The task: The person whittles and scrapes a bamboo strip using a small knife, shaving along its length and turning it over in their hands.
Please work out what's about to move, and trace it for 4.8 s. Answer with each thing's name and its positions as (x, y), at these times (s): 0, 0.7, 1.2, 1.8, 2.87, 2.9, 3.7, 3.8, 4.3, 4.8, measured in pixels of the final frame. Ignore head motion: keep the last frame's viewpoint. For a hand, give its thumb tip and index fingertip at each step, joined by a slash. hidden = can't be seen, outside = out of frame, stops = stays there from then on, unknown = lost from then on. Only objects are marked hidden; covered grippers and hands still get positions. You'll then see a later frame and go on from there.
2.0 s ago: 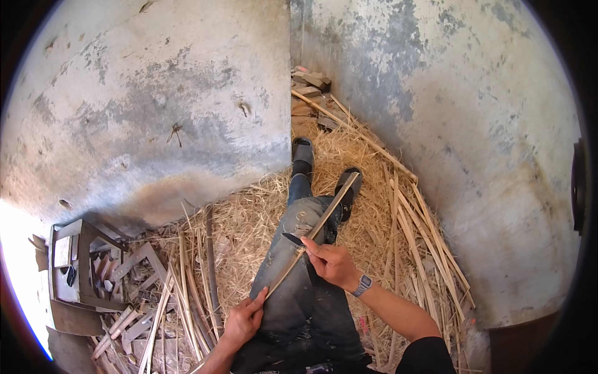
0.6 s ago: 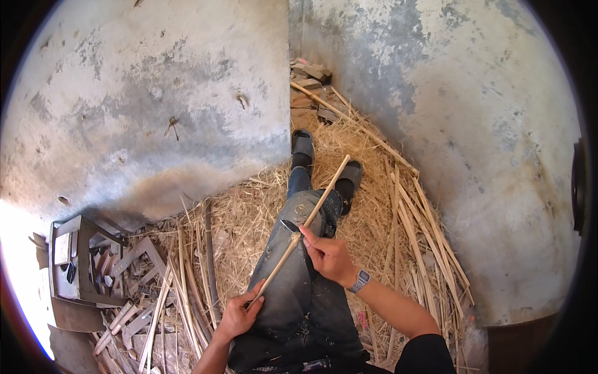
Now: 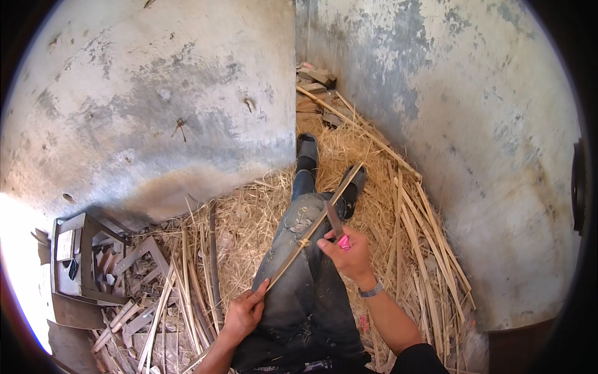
small knife with pink handle: (338, 230) (307, 278) (351, 184) (298, 242) (331, 222) (329, 220) (344, 190) (351, 185) (326, 213) (310, 232)
left hand: (263, 301)/(266, 281) (263, 294)/(266, 276) (262, 296)/(264, 281) (270, 289)/(271, 278) (271, 293)/(273, 278) stops
right hand: (321, 240)/(324, 233) (307, 274)/(316, 269) (354, 189)/(357, 204) (309, 245)/(313, 259) (328, 225)/(329, 234) (328, 224)/(330, 233) (342, 201)/(347, 211) (346, 199)/(351, 210) (339, 208)/(347, 218) (318, 235)/(325, 245)

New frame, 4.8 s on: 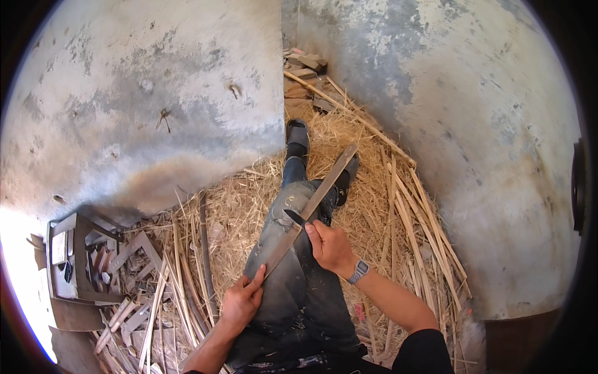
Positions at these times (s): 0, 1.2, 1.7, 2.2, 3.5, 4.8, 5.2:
long bamboo strip: (288, 239) (285, 240) (287, 240) (287, 238) (281, 240) (281, 248) (277, 251)
small knife with pink handle: (301, 223) (312, 204) (301, 223) (326, 196) (310, 229) (303, 224) (321, 202)
left hand: (260, 289)/(265, 267) (261, 290)/(262, 273) (259, 287)/(259, 271) (261, 285)/(260, 269) (252, 293)/(251, 292) (244, 300)/(244, 311) (244, 302)/(243, 314)
right hand: (309, 226)/(317, 235) (316, 205)/(325, 215) (312, 220)/(323, 228) (323, 211)/(329, 220) (310, 231)/(318, 231) (313, 225)/(326, 222) (319, 205)/(332, 203)

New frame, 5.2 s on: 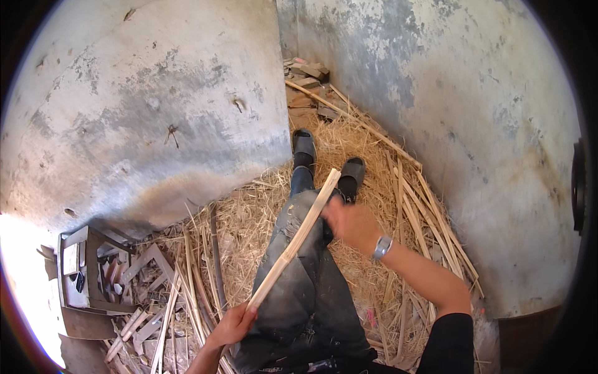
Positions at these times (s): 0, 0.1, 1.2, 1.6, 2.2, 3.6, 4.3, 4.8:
small knife with pink handle: (326, 209) (331, 191) (320, 225) (336, 186) (336, 170) (331, 179) (307, 225) (336, 170)
right hand: (324, 213)/(337, 210) (328, 206)/(341, 203) (322, 225)/(336, 222) (339, 194)/(348, 197) (341, 181)/(336, 164) (337, 192)/(334, 176) (313, 239)/(301, 224) (337, 186)/(330, 181)

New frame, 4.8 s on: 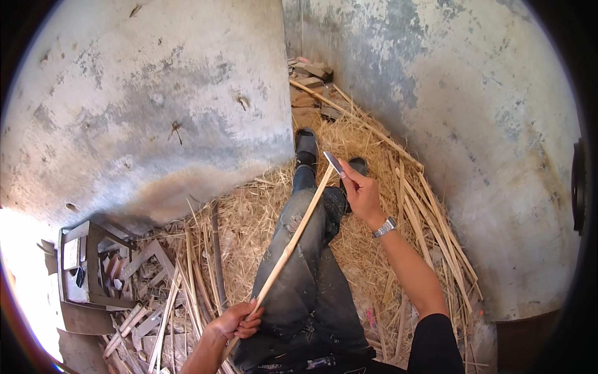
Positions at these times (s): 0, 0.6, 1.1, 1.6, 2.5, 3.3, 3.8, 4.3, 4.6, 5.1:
small knife with pink handle: (338, 168) (327, 205) (319, 217) (363, 161) (363, 165) (319, 211) (319, 203) (320, 206) (353, 166) (345, 165)
right hand: (338, 185)/(332, 180) (331, 224)/(310, 213) (329, 220)/(304, 212) (360, 167)/(351, 151) (357, 176)/(353, 157) (335, 213)/(320, 199) (339, 205)/(319, 193) (340, 199)/(320, 186) (356, 176)/(347, 158) (329, 178)/(346, 151)

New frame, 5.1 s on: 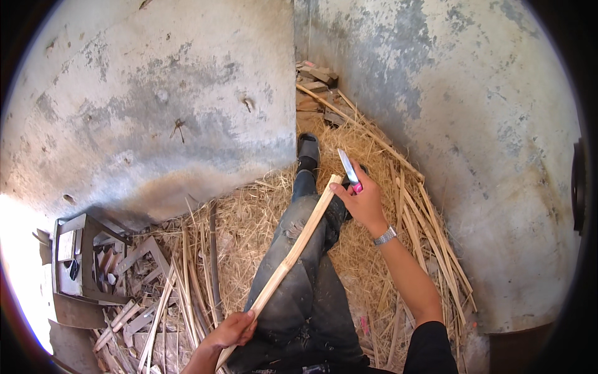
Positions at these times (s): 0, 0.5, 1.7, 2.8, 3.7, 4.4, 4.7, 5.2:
long bamboo strip: (285, 266) (288, 257) (293, 257) (302, 258) (308, 242) (316, 225) (320, 221) (326, 219)
small knife with pink handle: (350, 173) (349, 186) (312, 229) (360, 204) (326, 217) (330, 221) (368, 174) (353, 190)
left hand: (252, 310)/(250, 331) (259, 297)/(257, 318) (267, 289)/(262, 307) (254, 307)/(250, 316) (256, 295)/(246, 296) (232, 309)/(226, 301) (217, 311)/(209, 313) (225, 306)/(214, 311)
right hand: (334, 186)/(352, 159) (326, 197)/(352, 174) (318, 238)/(314, 222) (342, 214)/(361, 190) (330, 227)/(326, 211) (337, 232)/(336, 215) (371, 186)/(372, 167) (357, 202)/(355, 184)

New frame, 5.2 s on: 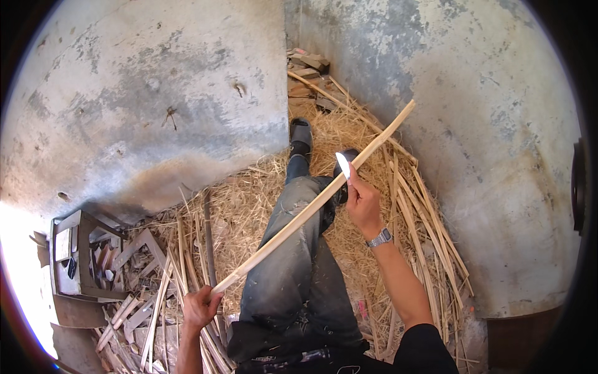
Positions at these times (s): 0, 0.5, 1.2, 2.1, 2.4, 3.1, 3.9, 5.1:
long bamboo strip: (320, 201) (325, 185) (321, 177) (331, 175) (329, 170) (336, 184) (310, 217) (333, 186)
small knife with pink handle: (346, 170) (327, 194) (321, 167) (346, 153) (300, 214) (308, 220) (347, 176) (304, 246)
left hand: (222, 294)/(211, 298) (247, 282)/(234, 287) (259, 273)/(247, 276) (264, 266)/(251, 274) (264, 266)/(251, 273) (238, 285)/(230, 290) (199, 304)/(198, 297) (258, 280)/(255, 271)
right hand: (351, 182)/(348, 164) (333, 208)/(329, 190) (333, 184)/(325, 166) (341, 183)/(337, 156) (312, 225)/(296, 203) (290, 223)/(301, 193) (352, 187)/(351, 168) (309, 256)/(294, 243)

